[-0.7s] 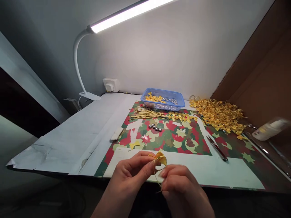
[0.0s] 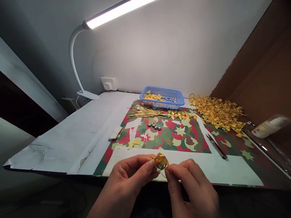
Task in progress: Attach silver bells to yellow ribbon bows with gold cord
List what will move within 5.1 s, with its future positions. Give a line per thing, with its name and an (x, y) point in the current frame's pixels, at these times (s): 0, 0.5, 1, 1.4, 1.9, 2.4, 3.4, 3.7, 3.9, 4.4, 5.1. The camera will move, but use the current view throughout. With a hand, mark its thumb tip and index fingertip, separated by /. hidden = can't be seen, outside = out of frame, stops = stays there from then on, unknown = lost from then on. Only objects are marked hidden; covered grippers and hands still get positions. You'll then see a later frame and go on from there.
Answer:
left hand: (159, 162)/(162, 169) (160, 162)/(164, 174) (159, 162)/(164, 173) (160, 163)/(165, 171) (156, 164)/(156, 168) (160, 165)/(160, 170) (161, 162)/(161, 166) (162, 163)/(160, 168) (162, 164)/(160, 168) (161, 166)/(160, 171) (159, 166)/(158, 171)
right hand: (172, 171)/(167, 176) (172, 170)/(166, 175) (172, 171)/(165, 176) (171, 171)/(165, 175) (172, 169)/(165, 175) (171, 170)/(165, 174) (172, 169)/(164, 173) (174, 168)/(163, 170) (174, 167)/(165, 171) (170, 169)/(164, 175) (174, 169)/(162, 170)

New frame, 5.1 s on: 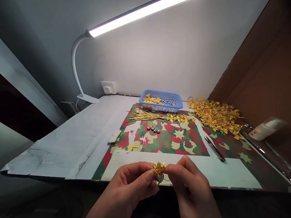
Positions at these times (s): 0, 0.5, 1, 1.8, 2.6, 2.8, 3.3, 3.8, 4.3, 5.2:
yellow ribbon bow with silver bell and gold cord: (159, 170) (160, 171) (160, 172) (159, 172) (160, 172) (160, 172) (159, 173) (161, 177) (158, 187) (162, 180)
right hand: (173, 172)/(161, 174) (170, 172)/(165, 181) (169, 172)/(162, 181) (168, 171)/(162, 183) (168, 171)/(163, 184) (168, 171)/(162, 183) (165, 172)/(164, 181) (169, 178)/(163, 176) (158, 157)/(158, 168) (181, 144)/(179, 147)

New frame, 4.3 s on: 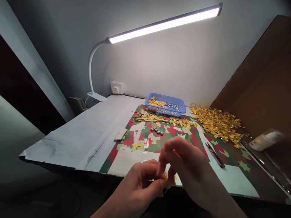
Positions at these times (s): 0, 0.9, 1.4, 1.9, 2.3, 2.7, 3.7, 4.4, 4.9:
yellow ribbon bow with silver bell and gold cord: (165, 178) (167, 174) (167, 175) (166, 173) (168, 170) (165, 169) (162, 168) stops
left hand: (171, 181)/(166, 197) (168, 175)/(164, 190) (168, 176)/(170, 192) (167, 175)/(168, 183) (166, 170)/(166, 179) (165, 168)/(164, 173) (165, 164)/(162, 170) (163, 162)/(161, 170) (161, 163)/(160, 173)
right hand: (167, 152)/(166, 161) (187, 142)/(185, 145) (175, 176)/(174, 185) (172, 178)/(173, 184) (185, 158)/(179, 145) (174, 180)/(169, 190) (169, 180)/(164, 181) (170, 175)/(163, 179) (168, 173)/(164, 179)

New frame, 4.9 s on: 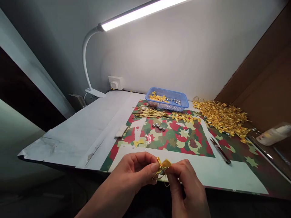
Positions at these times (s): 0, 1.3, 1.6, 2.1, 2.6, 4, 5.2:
yellow ribbon bow with silver bell and gold cord: (163, 166) (165, 166) (166, 167) (167, 172) (169, 176) (166, 173) (162, 160)
left hand: (164, 163)/(162, 173) (165, 162)/(162, 172) (164, 162)/(162, 172) (165, 168)/(164, 178) (167, 171)/(164, 180) (166, 171)/(169, 172) (164, 164)/(169, 177)
right hand: (171, 172)/(167, 179) (173, 169)/(173, 163) (175, 166)/(169, 159) (183, 145)/(179, 154) (184, 138)/(184, 146) (185, 152)/(183, 142) (182, 151)/(174, 151)

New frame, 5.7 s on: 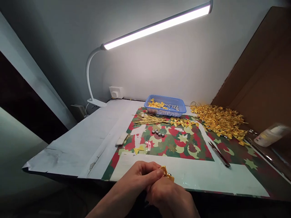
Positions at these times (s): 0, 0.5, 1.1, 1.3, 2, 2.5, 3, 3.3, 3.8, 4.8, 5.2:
yellow ribbon bow with silver bell and gold cord: (166, 174) (162, 168) (163, 176) (163, 177) (164, 178) (165, 181) (164, 173) (163, 170) (165, 176) (163, 171) (165, 173)
left hand: (166, 169)/(164, 182) (164, 174)/(160, 177) (164, 177)/(163, 182) (164, 176)/(162, 181) (165, 181)/(165, 187) (165, 180)/(167, 186) (165, 177)/(169, 184) (166, 174)/(168, 182) (165, 177)/(164, 184) (167, 173)/(162, 182) (167, 171)/(155, 173)

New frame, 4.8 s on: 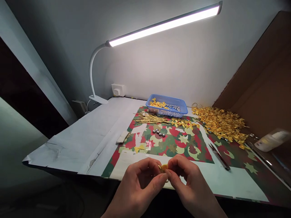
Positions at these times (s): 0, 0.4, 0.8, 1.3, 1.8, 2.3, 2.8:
yellow ribbon bow with silver bell and gold cord: (164, 170) (166, 173) (166, 175) (164, 172) (168, 180) (164, 170) (164, 175)
dark-handled thread snips: (220, 157) (220, 157) (220, 157) (220, 157) (220, 157) (219, 155) (180, 176)
left hand: (169, 173)/(163, 181) (168, 171)/(156, 172) (171, 174)/(159, 175) (169, 171)/(156, 174) (172, 173)/(171, 183) (166, 158)/(165, 167) (166, 160)/(164, 167)
right hand: (167, 170)/(169, 178) (170, 162)/(165, 166) (176, 158)/(173, 157) (186, 152)/(183, 150) (183, 145)/(181, 143) (225, 156)/(218, 159) (179, 177)/(177, 186)

